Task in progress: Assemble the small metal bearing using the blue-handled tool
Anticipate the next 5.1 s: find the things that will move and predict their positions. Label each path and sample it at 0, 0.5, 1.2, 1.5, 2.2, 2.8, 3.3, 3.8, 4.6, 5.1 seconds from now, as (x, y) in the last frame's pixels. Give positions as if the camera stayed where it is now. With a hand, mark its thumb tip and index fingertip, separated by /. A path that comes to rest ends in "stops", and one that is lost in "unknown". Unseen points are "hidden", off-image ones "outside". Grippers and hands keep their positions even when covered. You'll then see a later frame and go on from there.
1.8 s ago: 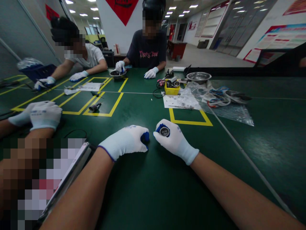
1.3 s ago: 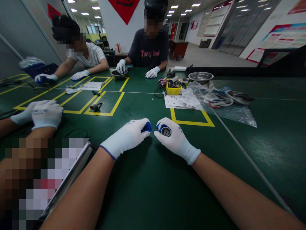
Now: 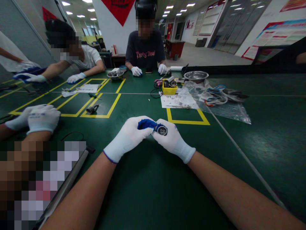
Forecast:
black and silver cylindrical bearing assembly: (162, 130) (162, 130) (162, 129) (163, 129) (166, 125) (167, 124) (167, 124) (167, 124) (161, 133) hidden
left hand: (153, 130)/(156, 127) (153, 129)/(155, 126) (152, 128)/(155, 124) (153, 128)/(155, 124) (152, 126)/(154, 124) (153, 127)/(154, 124) (152, 127)/(154, 125) (153, 127)/(154, 125) (158, 135)/(156, 138) (158, 137)/(158, 140)
right hand: (149, 132)/(155, 133) (150, 132)/(154, 133) (150, 131)/(153, 132) (151, 130)/(153, 131) (154, 125)/(152, 124) (154, 123)/(155, 127) (154, 124)/(155, 126) (154, 124)/(155, 126) (146, 138)/(151, 138) (146, 139)/(149, 139)

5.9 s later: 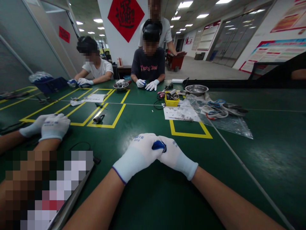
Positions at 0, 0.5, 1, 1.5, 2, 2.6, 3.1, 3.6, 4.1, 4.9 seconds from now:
black and silver cylindrical bearing assembly: hidden hidden hidden (166, 140) (167, 141) (165, 140) (164, 139) (164, 141) (167, 139) (172, 137)
left hand: (162, 148)/(161, 151) (161, 147)/(161, 148) (161, 146)/(160, 150) (157, 136)/(157, 138) (165, 147)/(168, 143) (164, 145)/(165, 144) (164, 146)/(163, 144) (159, 139)/(160, 142) (157, 136)/(156, 135) (157, 138)/(159, 135)
right hand: (151, 152)/(151, 149) (151, 150)/(154, 150) (152, 151)/(155, 150) (156, 140)/(159, 142) (158, 142)/(161, 142) (159, 140)/(159, 141) (156, 142)/(158, 142) (155, 142)/(157, 141) (157, 137)/(156, 138) (161, 134)/(160, 134)

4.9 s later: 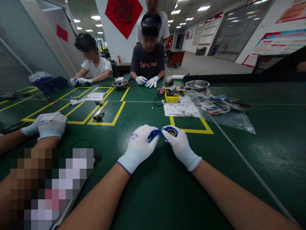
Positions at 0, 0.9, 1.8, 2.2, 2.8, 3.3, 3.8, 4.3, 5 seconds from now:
black and silver cylindrical bearing assembly: (172, 133) (171, 132) (171, 133) (171, 134) (169, 134) (165, 141) (165, 143) hidden hidden
left hand: (157, 135)/(159, 132) (157, 135)/(160, 129) (158, 135)/(160, 130) (157, 135)/(161, 131) (155, 131)/(157, 128) (161, 143)/(163, 144) (163, 145)/(163, 148) (162, 144)/(160, 146) (162, 142)/(160, 142)
right hand: (161, 130)/(160, 131) (160, 131)/(159, 132) (160, 131)/(160, 133) (160, 132)/(160, 133) (159, 134)/(160, 135) (153, 144)/(157, 144) stops

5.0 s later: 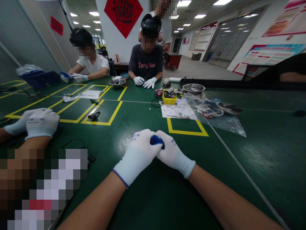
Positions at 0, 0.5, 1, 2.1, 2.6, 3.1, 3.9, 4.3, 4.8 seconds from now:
black and silver cylindrical bearing assembly: hidden (162, 142) (161, 138) (155, 135) (147, 129) (155, 133) stops
left hand: (159, 143)/(157, 144) (159, 141)/(157, 142) (156, 132)/(156, 137) (159, 135)/(156, 133) (153, 130)/(149, 126) (160, 136)/(156, 128) (161, 140)/(160, 129) stops
right hand: (151, 146)/(154, 146) (151, 144)/(150, 138) (152, 141)/(151, 128) (153, 141)/(155, 122) (150, 139)/(147, 140) (152, 140)/(151, 143) (157, 139)/(160, 141) (157, 139)/(159, 141) (158, 139)/(157, 140)

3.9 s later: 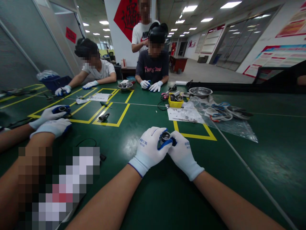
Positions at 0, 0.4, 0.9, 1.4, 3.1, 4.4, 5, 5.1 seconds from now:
black and silver cylindrical bearing assembly: (165, 137) (165, 136) (165, 135) (125, 110) (97, 99) stops
black and silver cylindrical bearing assembly: (103, 118) (103, 118) (103, 118) (103, 118) (103, 118) hidden hidden (145, 112)
left hand: (168, 142)/(167, 131) (168, 141)/(166, 130) (169, 141)/(167, 132) (129, 114)/(123, 110) (97, 103)/(95, 98) (112, 118)/(107, 116) (132, 119)/(131, 113) (146, 119)/(144, 115)
right hand: (164, 141)/(167, 143) (164, 141)/(166, 143) (165, 141)/(164, 142) (167, 135)/(166, 131) unknown

